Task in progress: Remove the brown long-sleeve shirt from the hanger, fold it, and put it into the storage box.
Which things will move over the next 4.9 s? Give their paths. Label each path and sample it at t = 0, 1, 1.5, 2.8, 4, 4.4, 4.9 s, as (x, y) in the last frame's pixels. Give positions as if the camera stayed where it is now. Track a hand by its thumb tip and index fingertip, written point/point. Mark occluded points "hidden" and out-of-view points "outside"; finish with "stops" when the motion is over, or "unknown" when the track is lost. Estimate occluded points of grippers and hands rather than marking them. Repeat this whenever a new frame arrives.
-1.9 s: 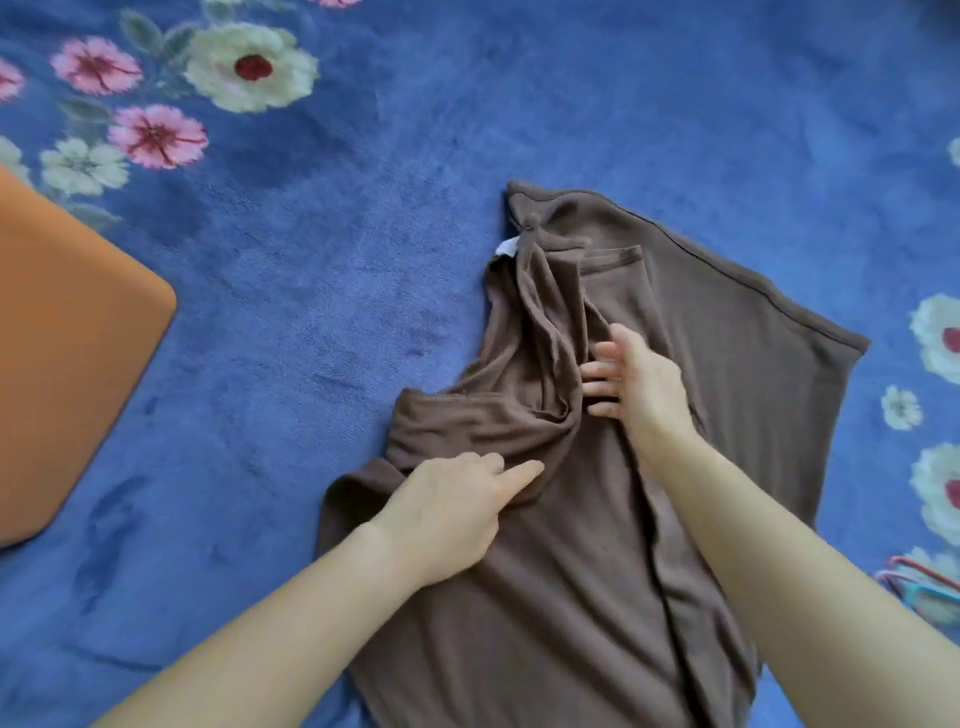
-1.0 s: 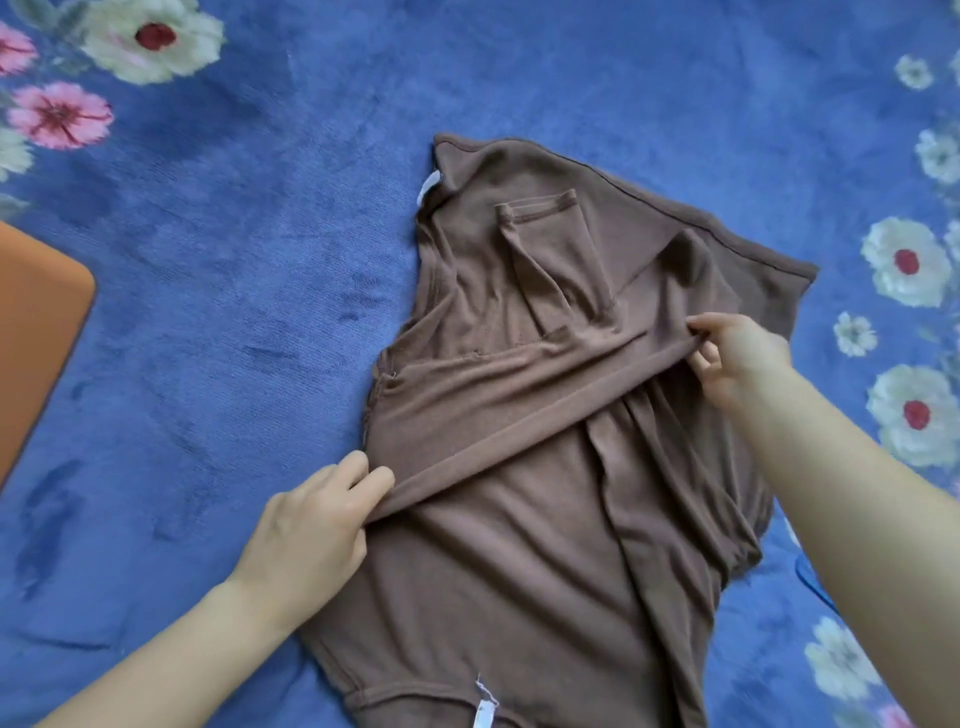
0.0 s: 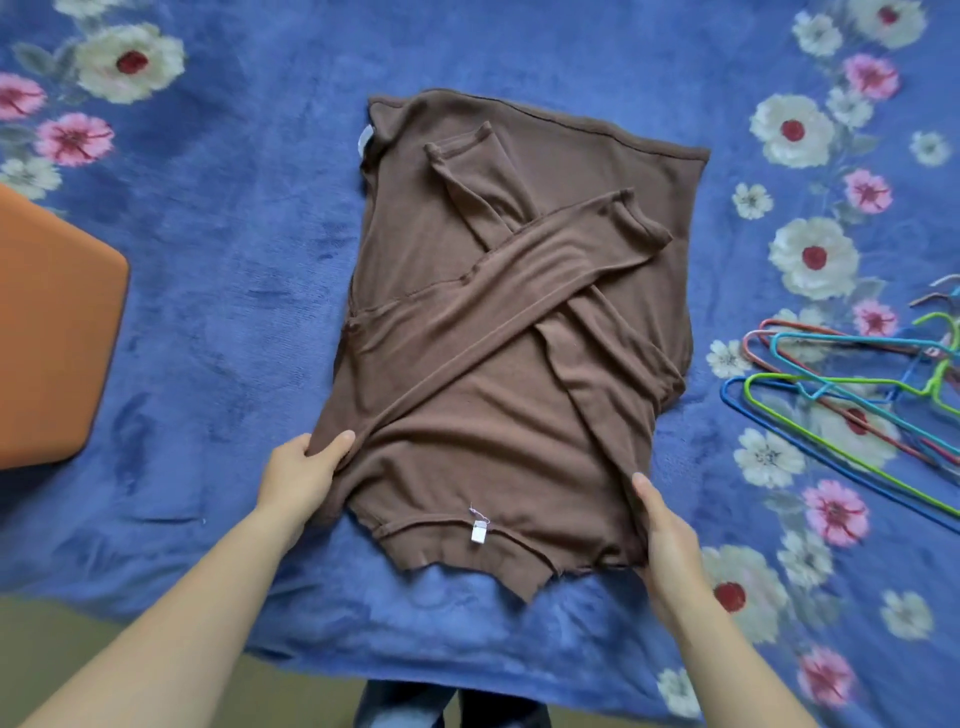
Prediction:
brown long-sleeve shirt: (510, 338) (505, 412) (521, 291) (511, 292) (504, 446) (513, 429) (492, 426)
left hand: (350, 428)/(348, 447) (371, 595)/(377, 593) (391, 197)/(415, 203) (419, 290)/(399, 254) (429, 366)/(413, 330) (452, 283)/(450, 277) (537, 464)/(517, 410)
right hand: (622, 479)/(611, 513) (608, 632)/(607, 621) (681, 256)/(658, 266) (610, 311)/(613, 283) (609, 369)/(616, 340) (603, 309)/(603, 312) (632, 406)/(641, 396)

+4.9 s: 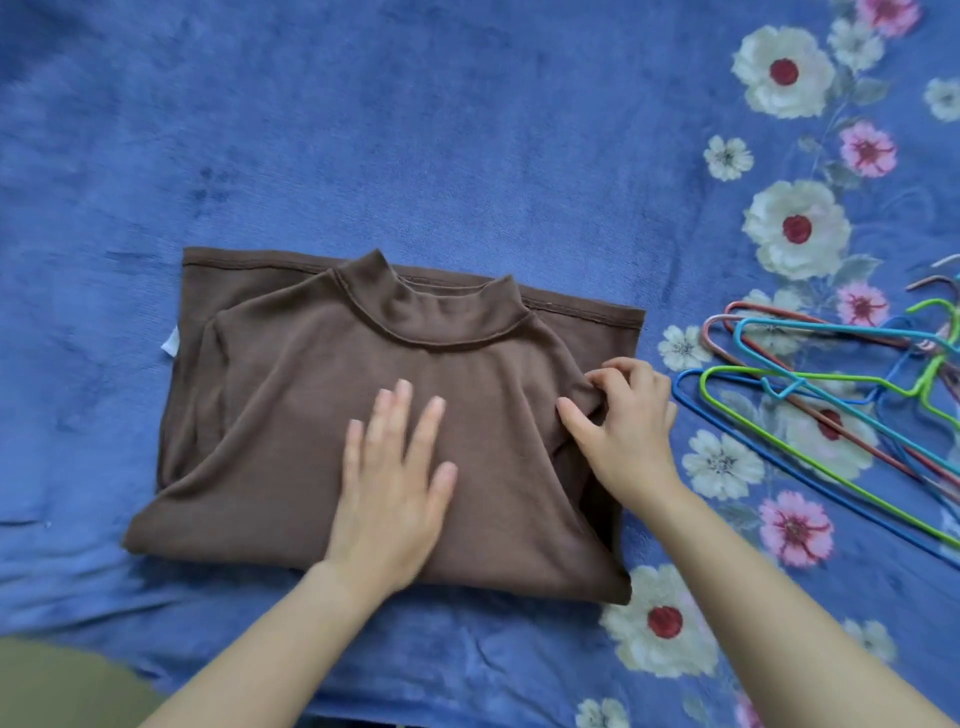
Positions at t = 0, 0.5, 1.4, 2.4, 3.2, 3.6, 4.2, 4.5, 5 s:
brown long-sleeve shirt: (398, 420) (395, 429) (205, 445) (215, 415) (247, 488) (219, 450) (204, 390) (247, 399) (207, 416)
left hand: (446, 466)/(428, 401) (606, 599)/(570, 500) (251, 507)/(238, 475) (237, 337)/(214, 308) (201, 540)/(196, 510) (93, 479)/(139, 425) (135, 366)/(151, 405) (154, 364)/(161, 395) (169, 375)/(181, 386)
right hand: (565, 399)/(579, 388) (600, 337)/(639, 350) (297, 256)/(300, 252) (371, 376)/(374, 357) (307, 547)/(338, 541) (333, 437)/(357, 446) (334, 337)/(368, 371) (383, 356)/(407, 393) (330, 392)/(344, 402)

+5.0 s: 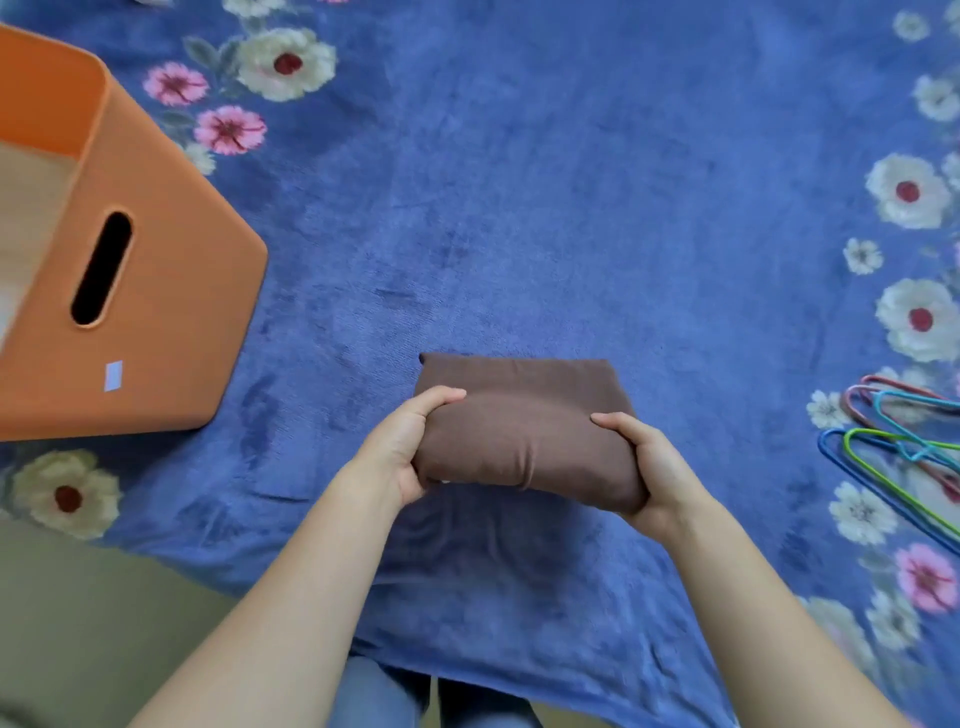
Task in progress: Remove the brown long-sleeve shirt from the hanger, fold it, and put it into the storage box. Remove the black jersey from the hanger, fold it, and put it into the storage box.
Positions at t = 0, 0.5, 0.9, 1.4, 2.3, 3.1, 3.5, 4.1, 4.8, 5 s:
brown long-sleeve shirt: (525, 428) outside outside (91, 288) (41, 264) stops
left hand: (472, 393)/(467, 402) outside outside (49, 346)/(77, 322) (38, 287)/(112, 250) unknown
right hand: (586, 418)/(577, 427) (53, 13)/(107, 81) outside (97, 247)/(78, 189) (141, 355)/(169, 245) unknown

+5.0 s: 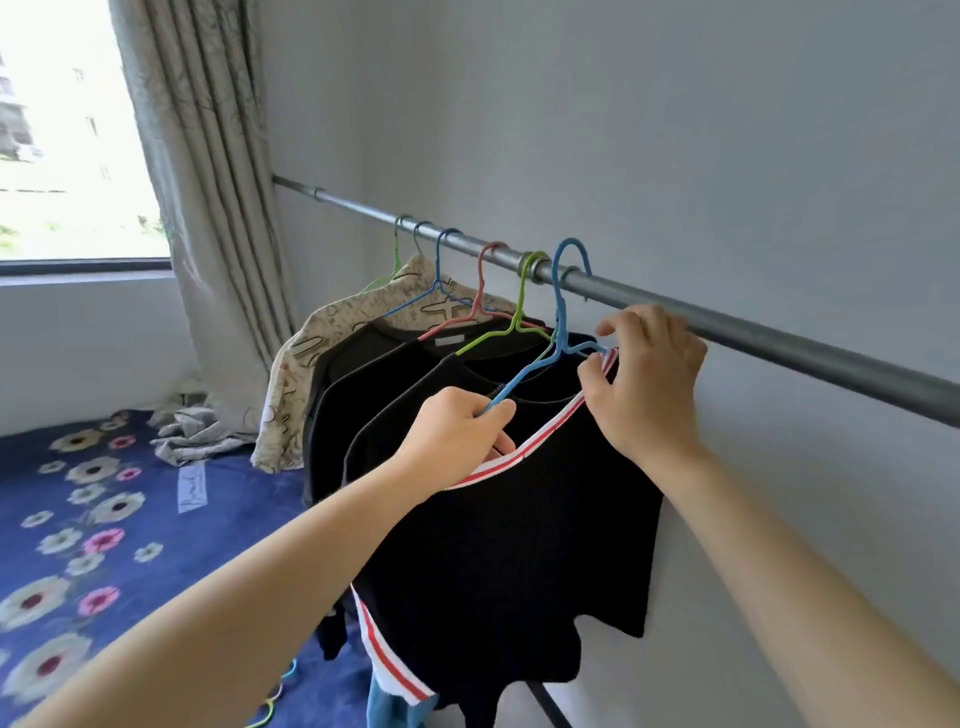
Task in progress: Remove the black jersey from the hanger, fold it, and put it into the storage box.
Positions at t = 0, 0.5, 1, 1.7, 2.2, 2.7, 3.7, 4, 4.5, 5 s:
black number 23 jersey: (502, 555) outside outside outside outside outside outside outside outside outside
light blue hanger: (555, 356) (242, 449) outside outside outside (26, 663) outside stops
left hand: (508, 397)/(512, 437) (150, 543)/(132, 605) outside unknown
right hand: (591, 353)/(600, 341) (200, 438)/(194, 447) unknown

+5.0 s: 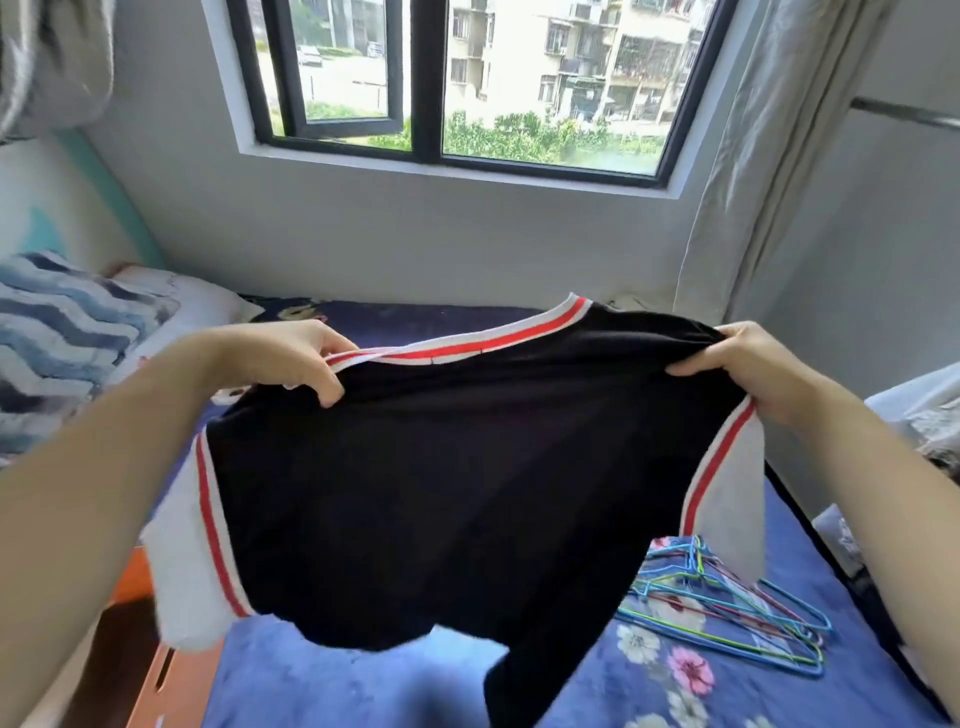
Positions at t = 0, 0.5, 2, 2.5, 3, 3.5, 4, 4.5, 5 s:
black number 23 jersey: (458, 488) (466, 438) (432, 589) (426, 613) (435, 618) (455, 631) (476, 628) (471, 629) (454, 631)
left hand: (330, 409)/(354, 406) (336, 294)/(355, 288) outside (462, 719)/(443, 674) outside/(586, 710) outside (395, 696)/(369, 669) (325, 713)/(291, 669) outside
right hand: (673, 380)/(658, 361) (632, 353)/(620, 354) outside (606, 663)/(615, 680) (685, 699)/(689, 715) (713, 709)/(724, 714) (496, 716)/(502, 670) outside/(396, 717) outside

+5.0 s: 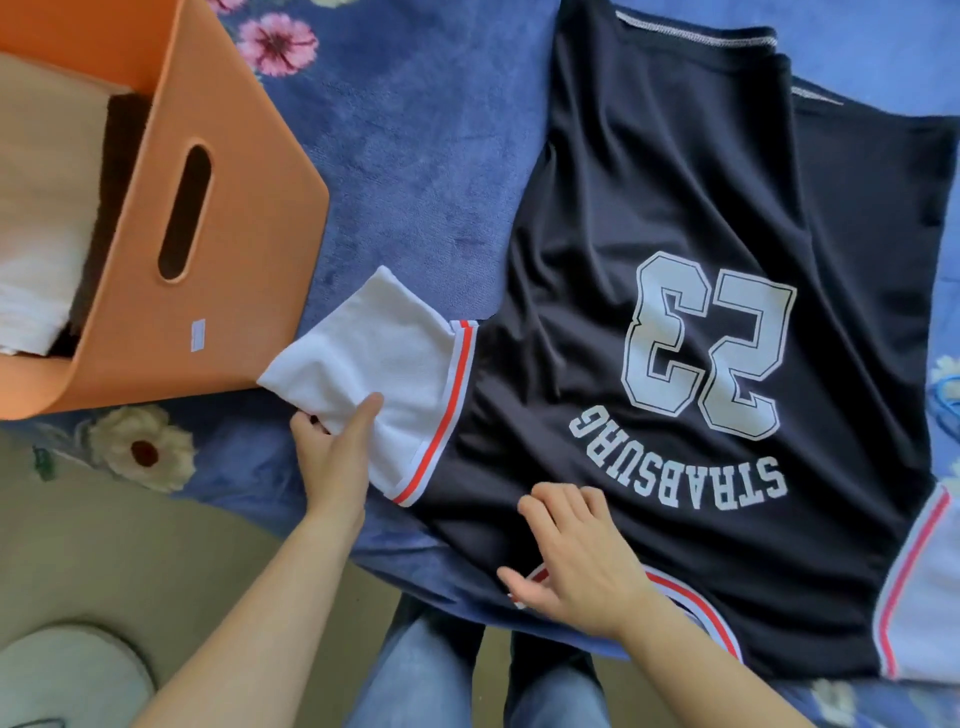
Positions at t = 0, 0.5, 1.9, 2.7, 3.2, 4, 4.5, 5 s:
black number 23 jersey: (705, 368) (705, 366) (672, 292) (687, 305) (684, 327) (803, 374) (729, 343) (700, 335)
left hand: (362, 387)/(344, 390) (301, 413)/(242, 410) outside (693, 303)/(675, 246) (758, 512)/(750, 452) (862, 515)/(878, 515) (817, 531)/(829, 511) (782, 541)/(786, 545)
right hand: (506, 569)/(527, 514) (525, 468)/(523, 459) outside (780, 341)/(819, 300) (955, 575)/outside outside (946, 534)/(948, 488) (825, 492)/(855, 445)

